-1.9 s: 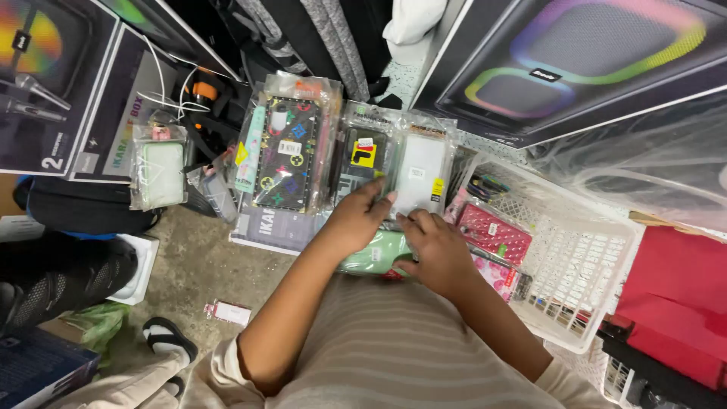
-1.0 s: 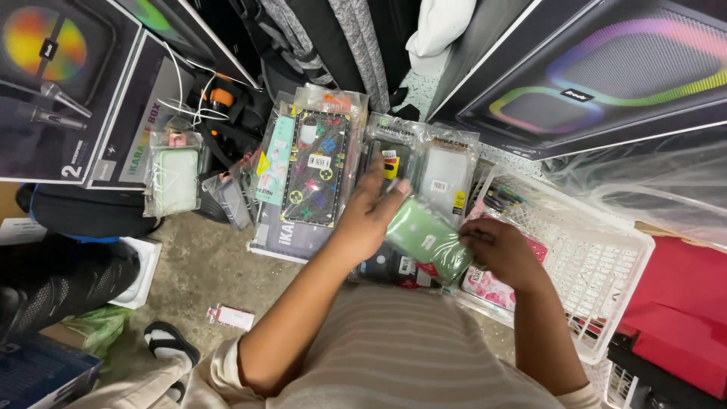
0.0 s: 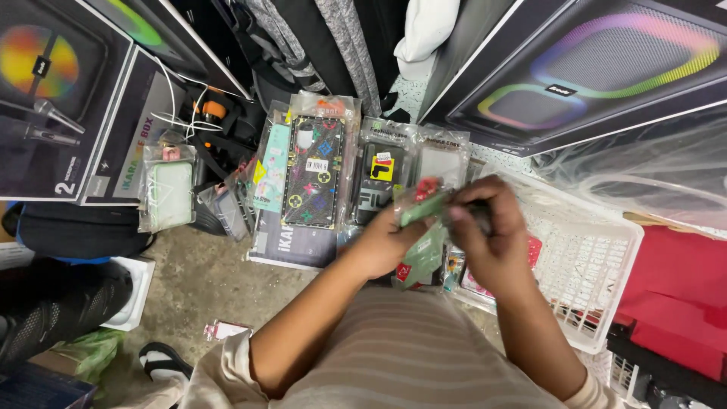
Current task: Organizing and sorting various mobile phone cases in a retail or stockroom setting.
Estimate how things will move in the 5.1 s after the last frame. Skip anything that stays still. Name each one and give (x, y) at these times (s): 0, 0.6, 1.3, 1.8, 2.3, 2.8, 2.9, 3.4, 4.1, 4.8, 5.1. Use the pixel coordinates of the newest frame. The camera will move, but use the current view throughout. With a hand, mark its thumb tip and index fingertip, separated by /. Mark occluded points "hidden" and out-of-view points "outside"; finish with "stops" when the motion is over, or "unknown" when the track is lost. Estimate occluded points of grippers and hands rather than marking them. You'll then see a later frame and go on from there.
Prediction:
green phone case in plastic bag: (423, 236) (410, 269) (413, 240) (419, 240) (420, 239) (422, 252) (418, 254) (418, 213) (411, 202) (403, 190) (409, 185)
grey wiping cloth: (478, 216) (400, 210) (456, 201) (496, 189) (456, 192) hidden hidden hidden hidden (419, 244) (445, 249)
left hand: (430, 223)/(442, 196) (418, 243)/(432, 222) (421, 236)/(432, 221) (420, 221)/(435, 204) (404, 170)/(439, 174) (397, 169)/(429, 169) (394, 162)/(426, 164) (385, 152)/(424, 155) (375, 138)/(421, 138) (350, 130)/(378, 120) (347, 132)/(382, 126)
right hand: (454, 212)/(465, 206) (401, 208)/(399, 186) (447, 188)/(446, 176) (479, 179)/(504, 163) (452, 196)/(457, 163) (414, 217)/(398, 180) (412, 227)/(394, 191) (417, 271)/(383, 242) (414, 297)/(384, 279) (420, 292)/(397, 279) (437, 257)/(425, 240)

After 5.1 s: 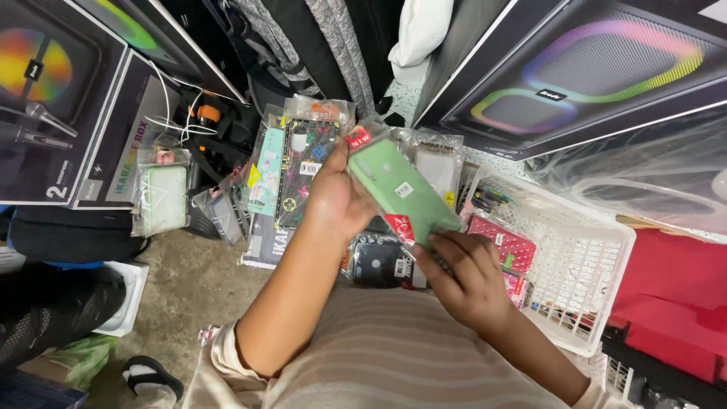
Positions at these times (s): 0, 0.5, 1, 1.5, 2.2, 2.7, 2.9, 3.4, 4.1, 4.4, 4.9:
green phone case in plastic bag: (401, 192) (437, 187) (410, 210) (415, 269) (415, 241) (414, 238) (417, 239) (419, 239) (410, 254) (410, 212) (403, 210)
grey wiping cloth: (437, 257) (475, 257) (503, 220) (411, 213) (441, 198) (459, 192) (468, 187) (469, 189) (395, 225) (392, 248) (388, 280)
left hand: (339, 139)/(374, 133) (395, 174)/(410, 162) (409, 199)/(407, 166) (426, 230)/(441, 219) (420, 232)/(432, 194) (420, 231)/(434, 200) (422, 229)/(437, 201) (405, 178)/(437, 182) (389, 167)/(415, 165) (387, 161)/(414, 174) (373, 150)/(412, 162)
right hand: (429, 264)/(417, 247) (502, 215)/(506, 202) (539, 204)/(533, 181) (385, 214)/(399, 205) (428, 187)/(433, 178) (450, 178)/(453, 170) (457, 174)/(461, 167) (489, 183)/(493, 151) (398, 242)/(388, 186) (399, 266)/(379, 220) (396, 297)/(375, 257)

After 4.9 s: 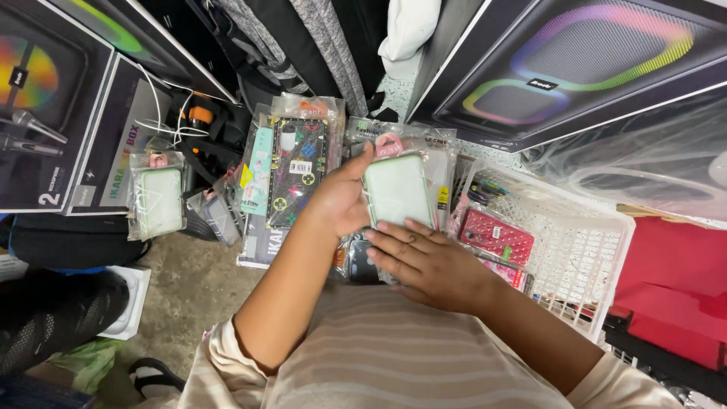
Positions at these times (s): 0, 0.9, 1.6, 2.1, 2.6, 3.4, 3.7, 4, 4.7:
green phone case in plastic bag: (400, 202) (542, 214) (579, 245) (554, 241) (572, 239) (534, 235) stops
grey wiping cloth: (386, 273) (585, 227) (568, 244) (543, 244) (554, 242) (468, 197) (456, 199) (465, 190) (475, 214)
clear white phone case in plastic bag: (441, 170) (441, 170) (441, 170) (441, 170) (441, 170) (442, 188) (438, 188) (442, 177) (437, 220)
left hand: (369, 144)/(408, 155) (405, 173)/(409, 163) (475, 232)/(496, 206) (469, 256)/(469, 249) (481, 249)/(481, 229) (416, 186)/(408, 178) (416, 186)/(410, 175) (416, 178)/(414, 165) (427, 198)/(431, 175)
right hand: (395, 290)/(373, 250) (544, 224)/(580, 207) (548, 245)/(558, 234) (529, 246)/(541, 235) (542, 243)/(553, 234) (452, 198)/(459, 184) (442, 200)/(453, 183) (449, 192)/(461, 173) (457, 224)/(460, 200)

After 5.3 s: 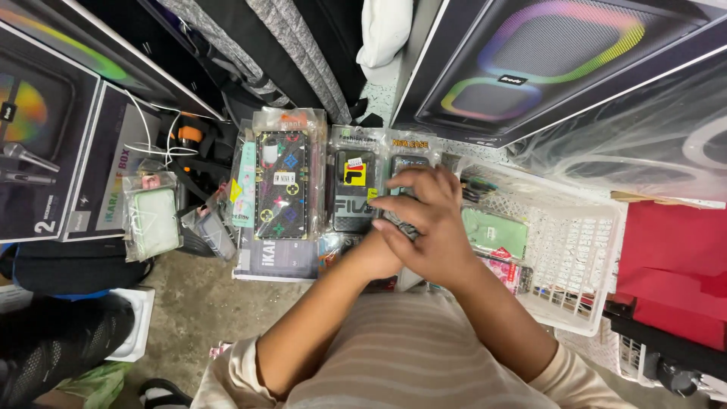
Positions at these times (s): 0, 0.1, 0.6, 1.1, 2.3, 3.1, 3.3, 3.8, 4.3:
grey wiping cloth: (398, 218) (398, 218) (406, 217) hidden (475, 178) (388, 199) (393, 207) (398, 268) (425, 233)
clear white phone case in plastic bag: (409, 277) (406, 276) (407, 270) (413, 254) (410, 240) (409, 244) (402, 222) (399, 211) (396, 200)
left hand: (431, 237)/(441, 206) (429, 235)/(441, 207) (425, 242)/(438, 215) (424, 241)/(437, 198) (385, 168)/(425, 174) (370, 153)/(409, 162) (367, 149)/(413, 157) (357, 145)/(399, 145) (338, 145)/(378, 144)
right hand: (383, 223)/(380, 204) (383, 222)/(381, 210) (402, 195)/(400, 179) (422, 187)/(425, 163) (483, 180)/(483, 157) (402, 241)/(375, 219) (402, 256)/(374, 238) (407, 299)/(388, 269) (422, 268)/(407, 252)

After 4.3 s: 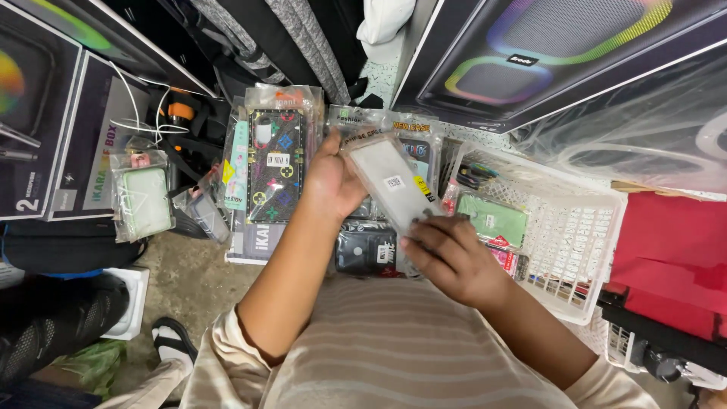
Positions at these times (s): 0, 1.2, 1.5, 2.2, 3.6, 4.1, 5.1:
grey wiping cloth: (425, 220) (437, 198) (392, 185) (446, 155) hidden (525, 282) (521, 292)
clear white phone case in plastic bag: (394, 186) (421, 227) (421, 226) (422, 224) (431, 198) (506, 234) (503, 272)
left hand: (335, 128)/(377, 127) (377, 160)/(426, 155) (372, 165)/(427, 173) (370, 161)/(424, 159) (338, 149)/(385, 125) (445, 204)/(451, 192) (449, 251)/(450, 231)
right hand: (420, 256)/(406, 239) (429, 197)/(439, 172) (389, 191)/(391, 168) (448, 153)/(450, 133) (459, 253)/(449, 234) (526, 252)/(523, 243) (511, 273)/(514, 270)

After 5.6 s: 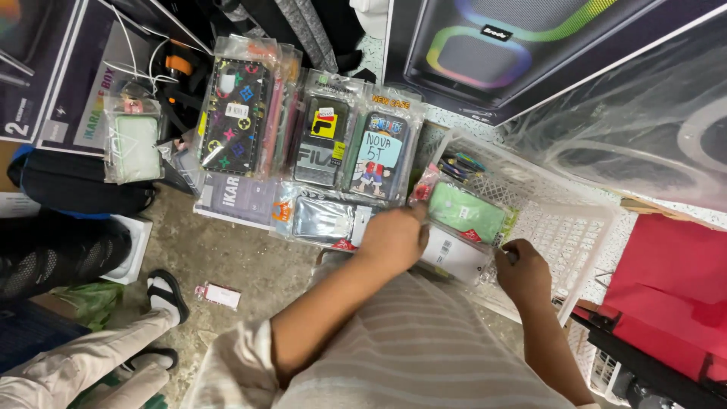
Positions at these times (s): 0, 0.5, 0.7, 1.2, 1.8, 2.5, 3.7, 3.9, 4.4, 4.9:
grey wiping cloth: (509, 256) (404, 223) (387, 222) (389, 216) (424, 235) (394, 234) hidden hidden (410, 148) (314, 131)
clear white phone case in plastic bag: (454, 254) (427, 243) stops
black Nike phone case in plastic bag: (329, 222) (329, 222) (323, 217) (321, 215) (342, 207) (330, 175) (317, 187) (322, 188) (320, 191) (329, 201)
left hand: (425, 230)/(418, 220) (304, 204)/(287, 198) (297, 206)/(278, 205) (286, 207)/(277, 203) (297, 199)/(289, 187) (340, 165)/(345, 130) (347, 212)/(375, 175) (352, 212)/(376, 171) (344, 172)/(367, 160) (330, 126)/(361, 124)
right hand: (495, 252)/(503, 252) (386, 232)/(403, 200) (364, 236)/(379, 188) (371, 226)/(378, 201) (416, 222)/(420, 208) (398, 204)/(400, 192) (325, 137)/(325, 134) (341, 132)/(339, 127) (439, 109)/(428, 110) (313, 153)/(301, 96)

